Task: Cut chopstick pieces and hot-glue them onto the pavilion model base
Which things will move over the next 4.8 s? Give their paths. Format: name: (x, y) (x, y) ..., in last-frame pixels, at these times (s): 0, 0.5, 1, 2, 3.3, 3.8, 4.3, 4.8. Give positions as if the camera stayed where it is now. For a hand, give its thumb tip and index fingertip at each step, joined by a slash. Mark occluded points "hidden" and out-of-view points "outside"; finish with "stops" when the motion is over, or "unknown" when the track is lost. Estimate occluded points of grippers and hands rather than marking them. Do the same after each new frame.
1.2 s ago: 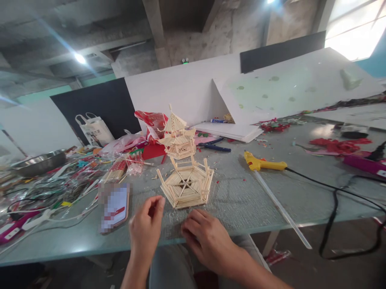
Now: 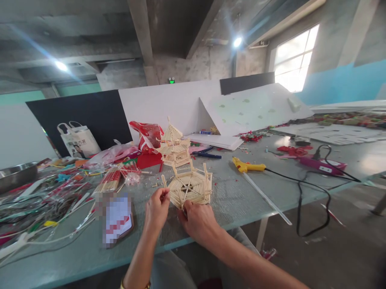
short chopstick piece: (169, 192) (176, 203) (178, 205) (182, 207) (182, 208) (183, 206) stops
left hand: (168, 194)/(170, 192) (170, 203)/(174, 203) (172, 206)/(177, 205) (182, 211)/(178, 200) (184, 210)/(178, 208) (185, 208)/(183, 213) stops
right hand: (183, 210)/(187, 213) (185, 206)/(187, 211) (185, 205)/(186, 210) (190, 212)/(189, 212) (190, 213)/(188, 212) (190, 211)/(189, 217) (190, 212)/(185, 202) (188, 212)/(183, 206)

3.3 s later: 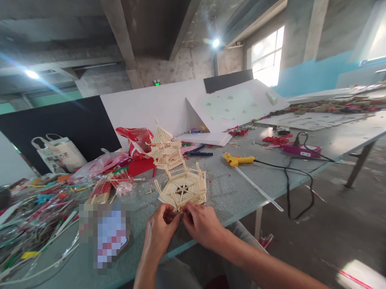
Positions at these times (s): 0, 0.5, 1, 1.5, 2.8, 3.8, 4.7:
left hand: (180, 214)/(174, 212) (181, 211)/(181, 217) (181, 210)/(181, 215) (179, 211)/(180, 215) (171, 206)/(177, 201) (175, 219)/(176, 218) (175, 217)/(177, 220)
right hand: (187, 215)/(185, 215) (187, 214)/(187, 220) (187, 215)/(182, 205) (185, 214)/(179, 209) (180, 213)/(181, 215) (186, 210)/(177, 199) (187, 212)/(180, 214)

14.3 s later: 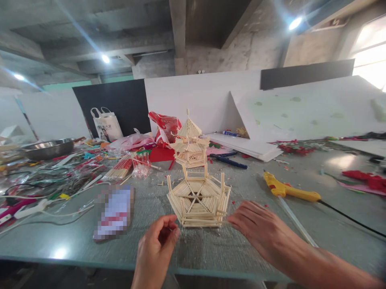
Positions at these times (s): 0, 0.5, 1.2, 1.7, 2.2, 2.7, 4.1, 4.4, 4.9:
left hand: (177, 229)/(176, 220) (179, 233)/(178, 223) (179, 232)/(180, 222) (179, 233)/(180, 223) (180, 234)/(180, 224) stops
right hand: (237, 226)/(230, 229) (234, 225)/(231, 230) (234, 224)/(231, 230) (234, 223)/(229, 227) (235, 223)/(227, 227) (229, 224)/(225, 228) (227, 225)/(223, 226) (227, 226)/(225, 228) (226, 226)/(226, 229)

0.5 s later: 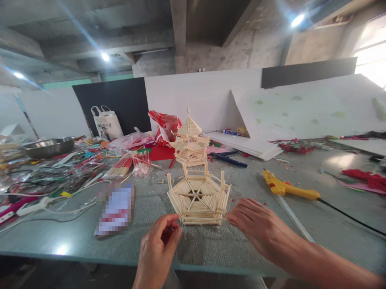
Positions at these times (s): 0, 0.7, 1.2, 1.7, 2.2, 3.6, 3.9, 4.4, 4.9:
right hand: (234, 222)/(230, 228) (233, 221)/(231, 227) (233, 220)/(228, 224) (234, 220)/(227, 225) (228, 221)/(225, 225) (227, 223)/(222, 224) (227, 223)/(224, 226) (226, 224)/(225, 226) (226, 225)/(228, 229)

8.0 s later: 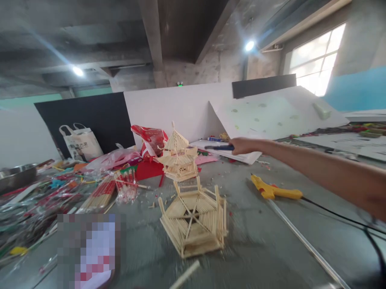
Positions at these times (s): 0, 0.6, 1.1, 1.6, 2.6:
long wooden chopstick: hidden (152, 256) (150, 265) (156, 262) hidden
blue-handled cutters: (222, 148) (215, 197) outside outside (184, 273)

